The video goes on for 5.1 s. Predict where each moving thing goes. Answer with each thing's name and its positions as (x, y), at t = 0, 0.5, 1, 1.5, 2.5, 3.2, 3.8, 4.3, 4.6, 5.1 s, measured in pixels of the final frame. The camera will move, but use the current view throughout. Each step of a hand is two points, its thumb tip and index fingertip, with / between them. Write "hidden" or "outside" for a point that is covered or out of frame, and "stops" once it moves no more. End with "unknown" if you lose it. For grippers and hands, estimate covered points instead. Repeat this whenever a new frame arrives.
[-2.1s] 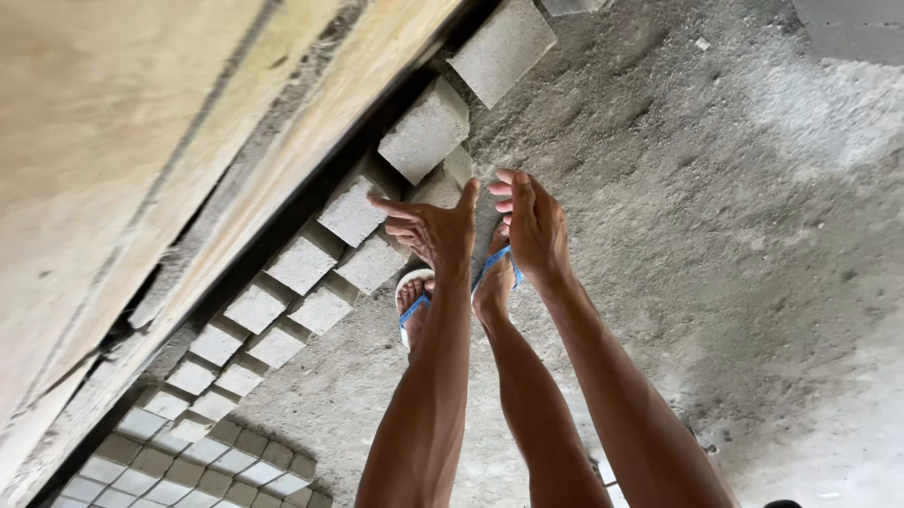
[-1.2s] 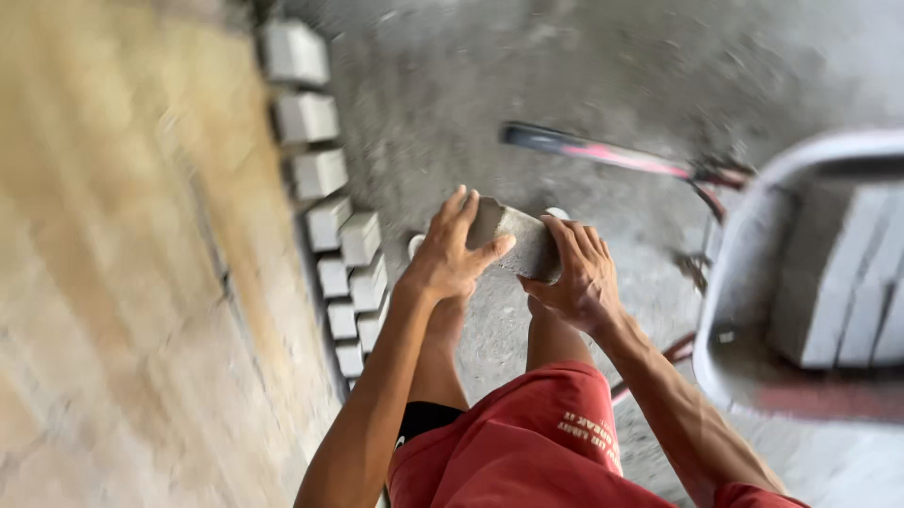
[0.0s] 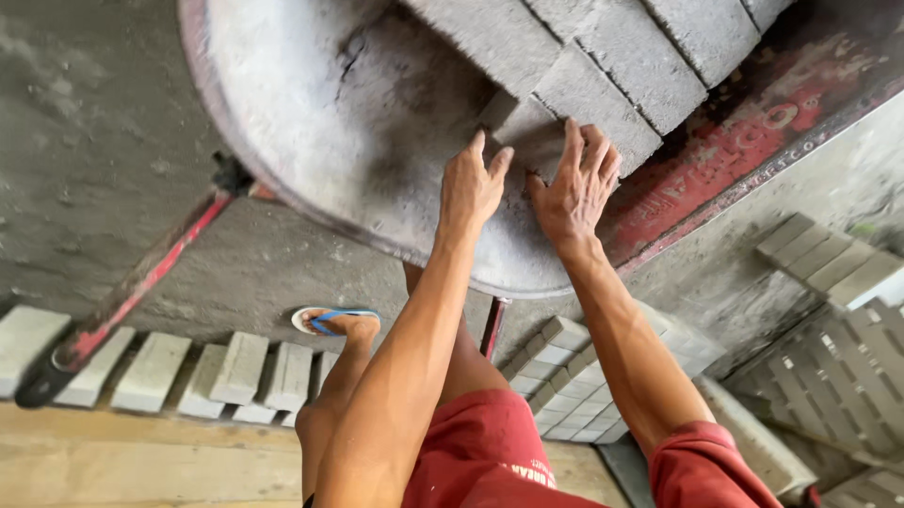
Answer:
gray concrete brick: (534, 137) (484, 143) stops
gray concrete brick: (242, 367) (242, 367) (242, 367) (241, 382) (203, 341) (360, 19) (363, 67) stops
gray concrete brick: (290, 377) (290, 377) (290, 377) (290, 377) (290, 377) (290, 377) (290, 377) (290, 377) (290, 377) (256, 392)
left hand: (509, 156)/(482, 143) (206, 402)/(215, 364) (221, 463)/(234, 449) (211, 400)/(243, 430) (149, 403)/(126, 372) (335, 25)/(316, 0) (200, 207)/(186, 181) (251, 433)/(260, 424) (250, 413)/(272, 422) (246, 406)/(264, 426)
right hand: (540, 188)/(572, 130) (213, 395)/(174, 395) outside (173, 427)/(195, 413) (216, 396)/(156, 374) (349, 74)/(367, 15) (224, 215)/(216, 188) (198, 469)/(192, 462) (237, 415)/(225, 428) (243, 390)/(229, 400)

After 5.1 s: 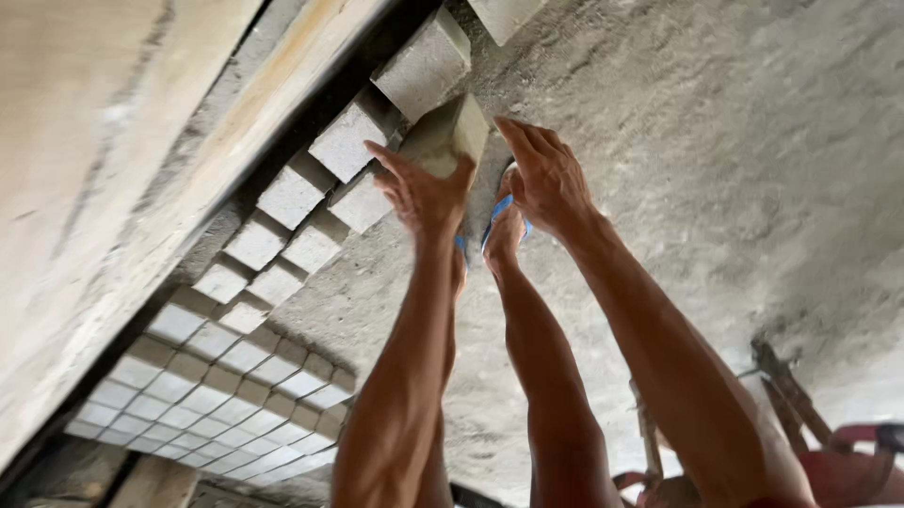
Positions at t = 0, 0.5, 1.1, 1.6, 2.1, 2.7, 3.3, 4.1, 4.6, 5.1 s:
gray concrete brick: (445, 138) (586, 276) outside outside outside outside stops
gray concrete brick: (363, 200) (363, 200) (363, 200) (363, 200) (363, 200) (363, 200) (363, 200) (368, 110) (470, 206) outside
left hand: (473, 167)/(367, 150) (684, 407)/(623, 286) outside outside outside outside (795, 410)/(742, 361) (382, 124)/(233, 107) (548, 350)/(381, 176) outside
right hand: (520, 184)/(499, 129) (644, 417)/(718, 363) outside outside outside outside outside (468, 171)/(421, 124) (574, 327)/(591, 221) outside

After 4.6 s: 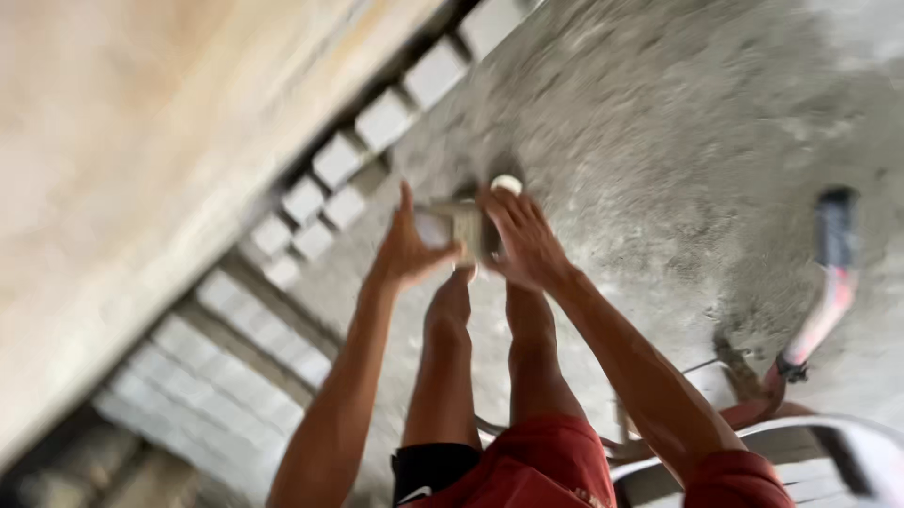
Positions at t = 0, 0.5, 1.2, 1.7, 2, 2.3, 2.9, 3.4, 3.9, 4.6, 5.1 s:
gray concrete brick: (455, 230) outside outside outside outside stops
gray concrete brick: (347, 205) (347, 205) (347, 205) (347, 205) (347, 205) (347, 205) (347, 205) (347, 205) (341, 177) (899, 422) outside
left hand: (465, 257)/(403, 189) outside outside outside outside outside (431, 239)/(428, 228) (318, 180)/(275, 198) (335, 183)/(267, 189) outside outside
right hand: (486, 262)/(478, 203) outside outside outside outside outside (483, 228)/(473, 211) (304, 162)/(315, 168) (350, 177)/(348, 167) outside outside

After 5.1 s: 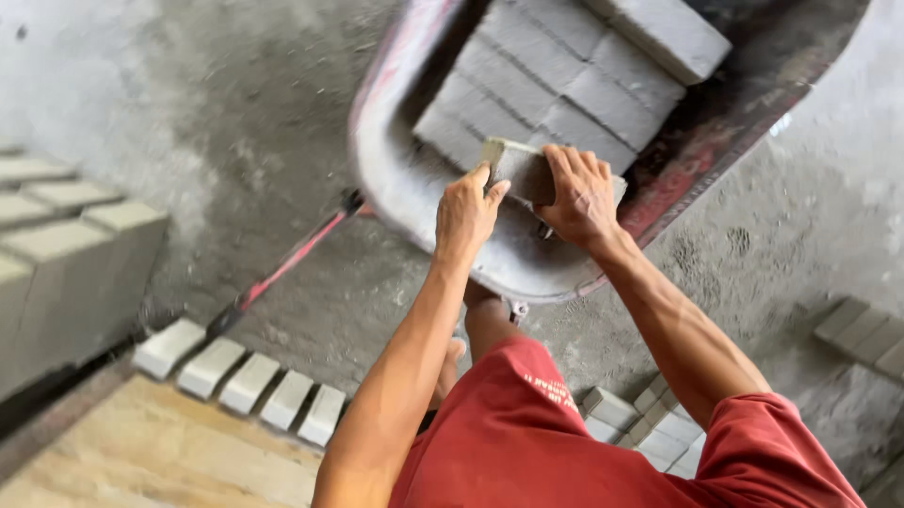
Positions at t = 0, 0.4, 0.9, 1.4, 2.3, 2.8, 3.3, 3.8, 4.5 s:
gray concrete brick: (537, 172) (643, 49) (657, 29) stops
gray concrete brick: (473, 433) (473, 433) (473, 433) (473, 433) (473, 433) (473, 433) (473, 433) (473, 433) (414, 491)
left hand: (510, 191)/(489, 174) (623, 34)/(608, 18) (625, 25)/(604, 17) (316, 198)/(329, 176) (182, 424)/(185, 400) (310, 402)/(307, 384) (356, 423)/(350, 402) (414, 458)/(395, 452) (435, 493)/(378, 488)
right hand: (544, 222)/(547, 160) (637, 78)/(664, 15) (626, 45)/outside (382, 178)/(391, 134) (217, 373)/(212, 345) (297, 388)/(292, 364) (347, 422)/(346, 396) (412, 491)/(409, 463) (463, 476)/(426, 467)

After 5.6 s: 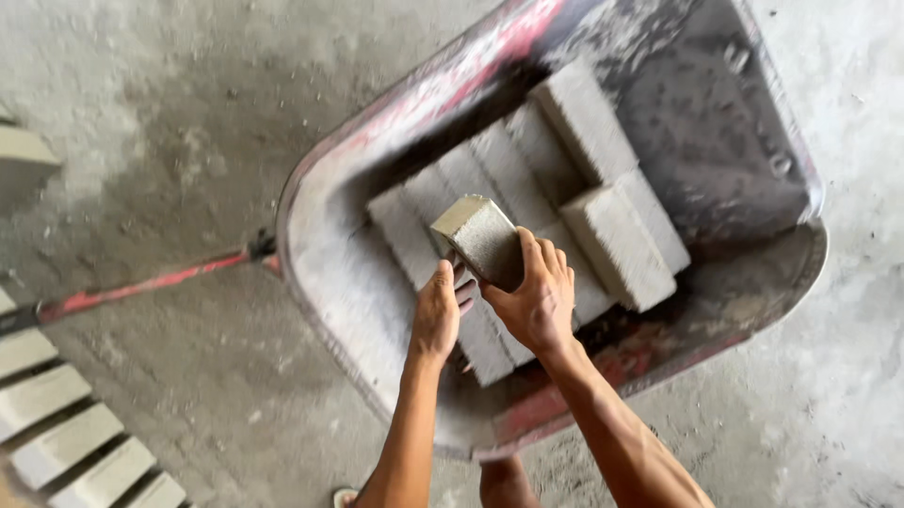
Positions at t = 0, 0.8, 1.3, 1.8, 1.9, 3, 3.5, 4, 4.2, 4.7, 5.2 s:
gray concrete brick: (483, 243) (525, 154) (509, 144) stops
gray concrete brick: outside outside outside outside outside outside outside (312, 417) (384, 309) (425, 148) (408, 177)
left hand: (445, 267)/(456, 264) (533, 136)/(527, 156) (399, 259)/(421, 250) outside outside outside outside (295, 468)/(305, 439) (370, 343)/(384, 323) (415, 173)/(433, 170) (375, 210)/(387, 200)
right hand: (486, 297)/(522, 239) (546, 167)/(572, 117) (462, 269)/(460, 238) outside outside outside outside (327, 451)/(323, 411) (394, 336)/(400, 299) (431, 172)/(449, 142) (402, 206)/(407, 193)

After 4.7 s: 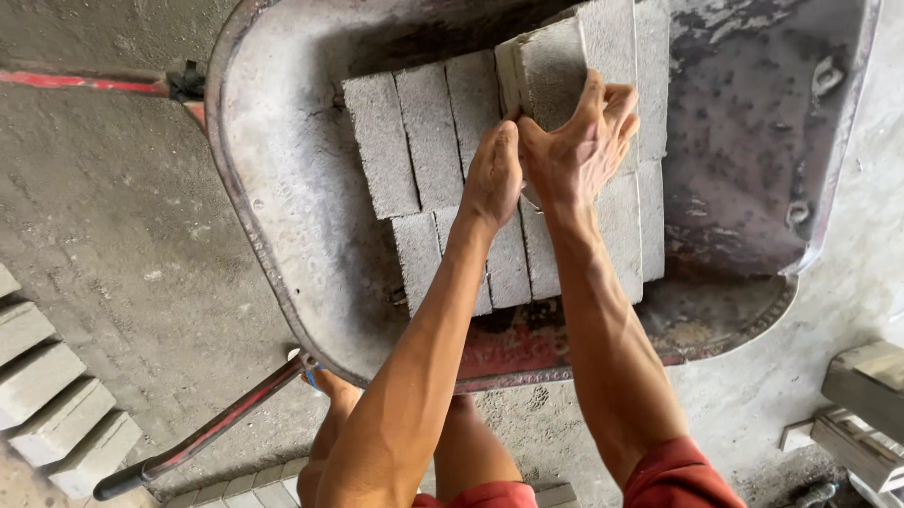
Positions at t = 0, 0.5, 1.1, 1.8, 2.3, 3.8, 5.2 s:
gray concrete brick: (544, 85) (504, 142) (504, 142) (504, 142) (504, 142) (504, 142) hidden
gray concrete brick: (96, 454) (96, 454) (96, 454) (96, 454) (92, 458) (545, 249) hidden
left hand: (509, 130)/(531, 129) (410, 179)/(432, 155) outside outside (43, 490)/outside (508, 306)/(519, 288) outside
right hand: (530, 133)/(588, 90) (465, 191)/(484, 168) outside outside outside/(19, 499) (513, 305)/(572, 276) outside

